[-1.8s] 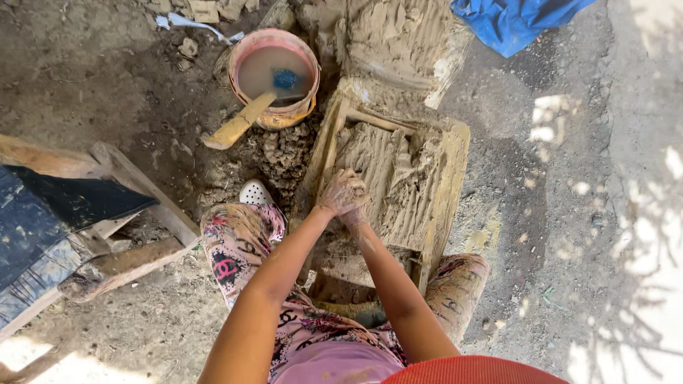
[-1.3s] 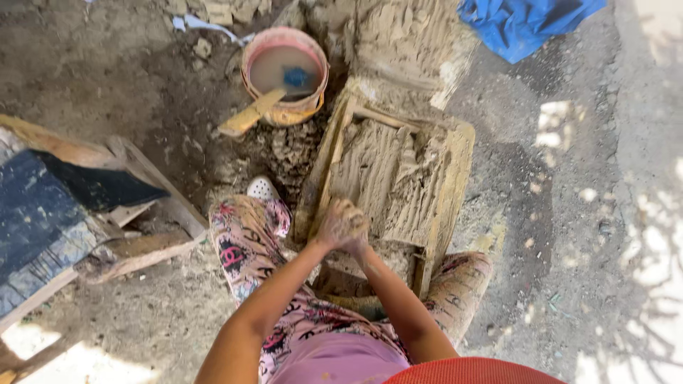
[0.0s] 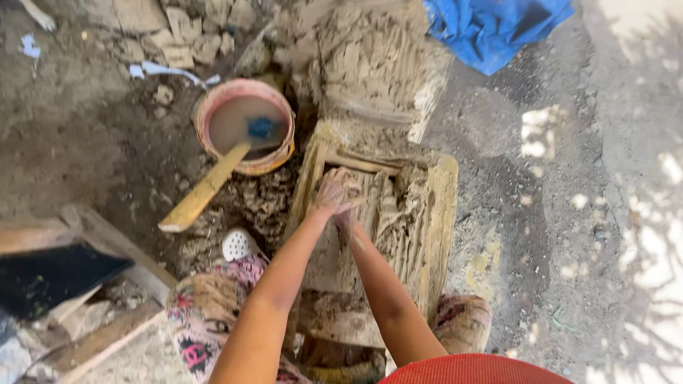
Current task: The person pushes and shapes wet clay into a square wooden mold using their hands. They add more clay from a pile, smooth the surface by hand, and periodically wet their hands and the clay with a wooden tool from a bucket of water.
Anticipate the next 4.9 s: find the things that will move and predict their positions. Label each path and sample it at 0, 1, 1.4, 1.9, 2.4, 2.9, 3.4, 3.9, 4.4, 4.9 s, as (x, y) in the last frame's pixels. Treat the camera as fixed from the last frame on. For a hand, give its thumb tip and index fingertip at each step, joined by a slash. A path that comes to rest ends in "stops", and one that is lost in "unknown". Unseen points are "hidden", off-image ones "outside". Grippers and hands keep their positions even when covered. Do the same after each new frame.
long wooden stick: (205, 189) (205, 189) (205, 189) (205, 189) (209, 180) (153, 149) stops
lump of wet clay: (350, 190) (347, 309) (365, 228) (359, 269) (417, 148) hidden hidden hidden hidden (319, 249)
left hand: (367, 201)/(360, 181) (370, 306)/(357, 291) (391, 243)/(379, 228) (383, 285)/(372, 263) (271, 188)/(254, 186) (291, 184)/(283, 175) (299, 175)/(294, 165) (324, 185)/(317, 171) (312, 182)/(305, 171) (326, 178)/(318, 164)
right hand: (316, 187)/(326, 175) (316, 298)/(321, 277) (333, 234)/(338, 213) (329, 283)/(332, 266) (433, 167)/(433, 156) (356, 129)/(370, 112) (340, 116)/(368, 92) (317, 180)/(322, 154) (319, 189)/(326, 177) (306, 242)/(316, 246)

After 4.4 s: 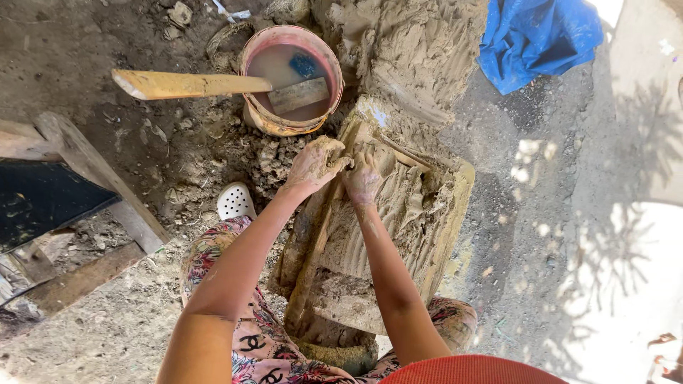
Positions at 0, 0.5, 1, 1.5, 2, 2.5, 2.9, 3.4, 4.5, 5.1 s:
lump of wet clay: hidden (330, 230) (490, 199) (463, 199) (448, 200) (438, 200) (414, 247) (525, 301) (424, 195) (395, 235)
left hand: (346, 162)/(339, 148) (357, 160)/(351, 144) (337, 142)/(327, 127) (332, 145)/(321, 130) (420, 191)/(418, 173) (460, 218)/(451, 184) (432, 265)/(425, 245) (339, 244)/(335, 224) (437, 206)/(436, 194) (412, 249)/(403, 228)
right hand: (341, 169)/(353, 159) (319, 220)/(328, 226) (471, 217)/(467, 213) (416, 154)/(424, 150) (404, 176)/(428, 152) (406, 200)/(418, 182) (389, 248)/(391, 235) (528, 324)/(522, 307) (435, 181)/(424, 165) (364, 237)/(377, 215)

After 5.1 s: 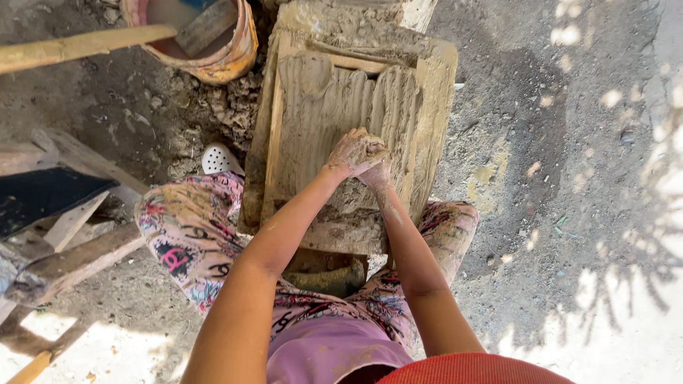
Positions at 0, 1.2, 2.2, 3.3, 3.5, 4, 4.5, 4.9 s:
lump of wet clay: (370, 147) (368, 80) (380, 105) (357, 82) (354, 101) (343, 200) (492, 5) (399, 58)
left hand: (389, 158)/(378, 137) (332, 140)/(326, 123) (397, 121)/(389, 103) (377, 99)/(371, 76) (377, 110)/(363, 81) (363, 199)/(361, 180) (287, 118)/(278, 106) (339, 86)/(330, 53)
right hand: (339, 159)/(348, 132) (362, 58)/(362, 67) (361, 85)/(346, 77) (356, 55)/(330, 45) (324, 92)/(320, 82) (314, 217)/(312, 186) (420, 17)/outside (314, 82)/(320, 56)

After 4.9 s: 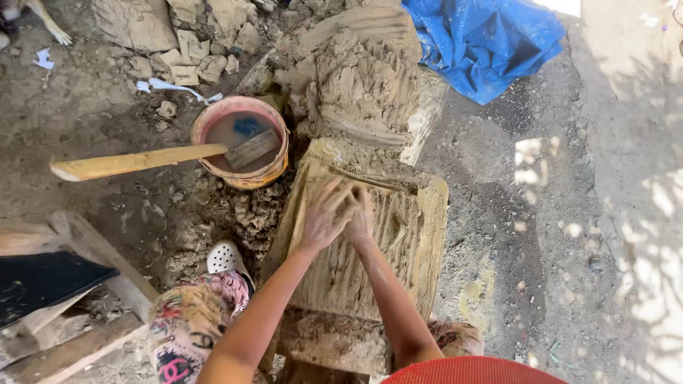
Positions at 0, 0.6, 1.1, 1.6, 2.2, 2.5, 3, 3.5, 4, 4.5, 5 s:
lump of wet clay: (412, 201) (354, 214) (344, 300) outside (376, 198) (373, 209) (352, 299) outside (547, 277) (451, 293) (393, 302)
left hand: (355, 211)/(349, 185) (372, 225)/(361, 203) (363, 305)/(358, 286) (337, 265)/(323, 230) (396, 207)/(388, 193) (392, 218)/(382, 211) (370, 310)/(366, 301) (361, 310)/(366, 265) (350, 307)/(361, 269) (393, 279)/(387, 238) (412, 318)/(403, 300)
right hand: (331, 204)/(337, 184) (330, 213)/(327, 201) (321, 304)/(317, 298) (631, 264)/outside (345, 203)/(350, 176) (344, 212)/(349, 190) (325, 309)/(329, 294) (672, 249)/outside (380, 182)/(384, 178) (395, 200)/(392, 190) (364, 274)/(371, 273)

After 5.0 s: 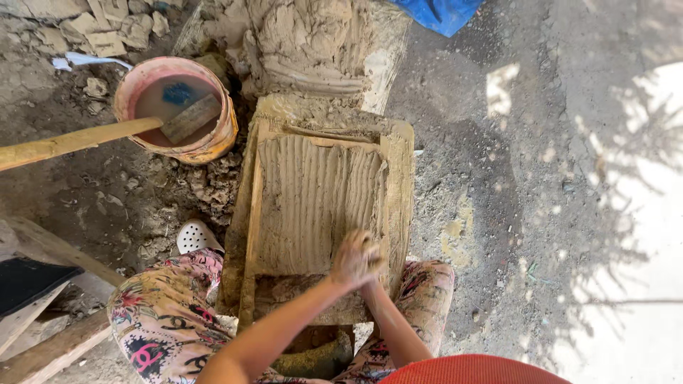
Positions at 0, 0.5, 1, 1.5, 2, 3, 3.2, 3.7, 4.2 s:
lump of wet clay: (368, 253) (392, 152) (388, 208) (380, 255) outside (299, 180) (301, 223) (272, 188) (272, 193)
left hand: (388, 264)/(378, 249) (413, 166)/(408, 146) (412, 227)/(408, 203) (401, 270)/(397, 254) (265, 186)/(260, 174) (322, 185)/(307, 169) (326, 227)/(312, 223) (287, 186)/(287, 184) (286, 195)/(284, 185)
right hand: (336, 230)/(344, 228) (408, 127)/(394, 114) (399, 191)/(392, 178) (361, 246)/(359, 236) (577, 160)/(592, 160) (278, 193)/(276, 189) (284, 229)/(280, 228) (296, 131)/(303, 136) (336, 136)/(336, 140)

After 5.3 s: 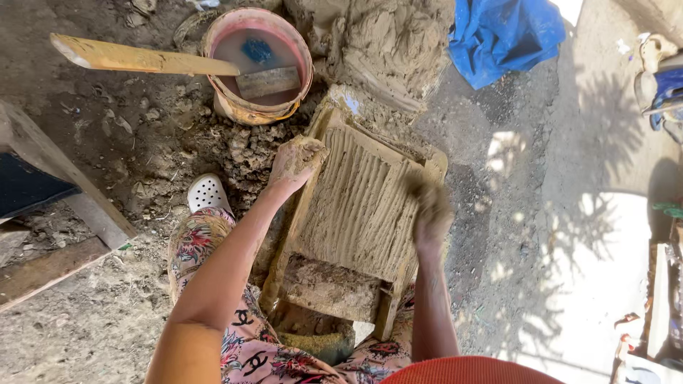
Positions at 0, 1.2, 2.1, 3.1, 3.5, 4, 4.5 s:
left hand: (319, 156)/(320, 147) (317, 168)/(320, 161) (322, 161)/(319, 155) (318, 159)/(319, 151) stops
right hand: (419, 194)/(407, 199) (353, 122)/(387, 102) (362, 173)/(390, 159) (330, 210)/(356, 185) (322, 164)/(346, 125) (332, 192)/(360, 173) (313, 221)/(341, 194)

